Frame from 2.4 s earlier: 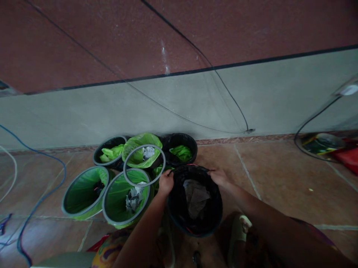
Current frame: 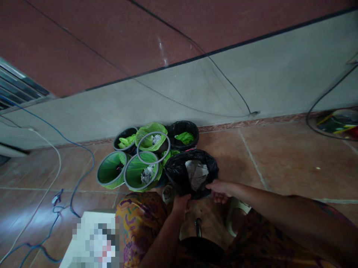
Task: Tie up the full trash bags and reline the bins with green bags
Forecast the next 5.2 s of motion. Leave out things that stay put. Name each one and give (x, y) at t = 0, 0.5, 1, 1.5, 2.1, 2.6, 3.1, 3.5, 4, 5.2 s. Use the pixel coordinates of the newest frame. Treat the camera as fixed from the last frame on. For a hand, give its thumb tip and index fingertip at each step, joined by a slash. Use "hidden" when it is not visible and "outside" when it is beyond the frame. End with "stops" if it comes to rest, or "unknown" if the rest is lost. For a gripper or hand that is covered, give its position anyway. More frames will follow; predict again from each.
black trash bag with red drawstring: (192, 173) (192, 174) (192, 176) (192, 172) (196, 172) (196, 175) (198, 175) (196, 177) stops
left hand: (191, 195)/(188, 195) (197, 203)/(194, 202) (195, 197)/(194, 199) (194, 188)/(195, 193) (184, 152)/(185, 154) (180, 147)/(181, 151) (189, 159)/(191, 166) (183, 160)/(186, 165) (197, 168)/(201, 167) (190, 168)/(192, 169)
right hand: (206, 187)/(211, 199) (207, 191)/(213, 201) (193, 152)/(192, 146) (193, 144)/(192, 148) (191, 146)/(189, 152) (186, 155)/(187, 161) (194, 150)/(193, 152) (203, 175)/(205, 177) (193, 170)/(197, 176) (205, 171)/(200, 170)

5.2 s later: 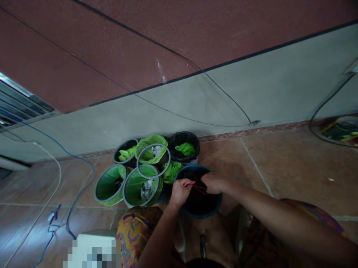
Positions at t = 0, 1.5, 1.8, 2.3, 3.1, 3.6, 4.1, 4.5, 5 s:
left hand: (192, 184)/(194, 186) (191, 186)/(193, 188) (191, 185)/(195, 186) (189, 190)/(192, 196) (193, 180)/(195, 186) (196, 181)/(197, 184) (194, 182)/(192, 183) stops
right hand: (208, 188)/(203, 186) (191, 179)/(195, 185) (191, 179)/(194, 183) (197, 169)/(196, 173) (195, 165)/(194, 166) (193, 178)/(183, 175) (193, 176)/(193, 180) (199, 183)/(199, 187) (194, 180)/(191, 184)

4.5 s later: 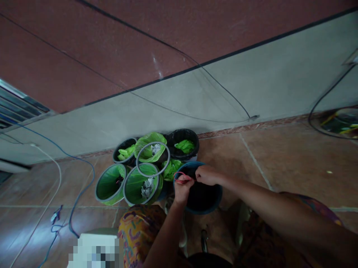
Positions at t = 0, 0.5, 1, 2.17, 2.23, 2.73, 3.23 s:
black trash bag with red drawstring: (201, 193) (203, 194) (202, 194) (203, 191) (202, 191) (189, 188) (233, 157)
right hand: (199, 180)/(199, 184) (194, 177)/(191, 181) (197, 176)/(196, 179) (199, 175)/(196, 179) (198, 175)/(193, 178) (203, 173)/(194, 167) (232, 138)/(229, 132)

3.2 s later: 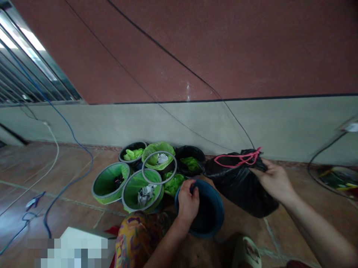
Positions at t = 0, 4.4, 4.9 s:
black trash bag with red drawstring: (245, 182) (211, 170) (211, 170)
left hand: (195, 188)/(196, 182) (165, 203)/(168, 202) (165, 194)/(174, 192)
right hand: (247, 165)/(244, 159) (167, 200)/(168, 201) (175, 199)/(176, 198)

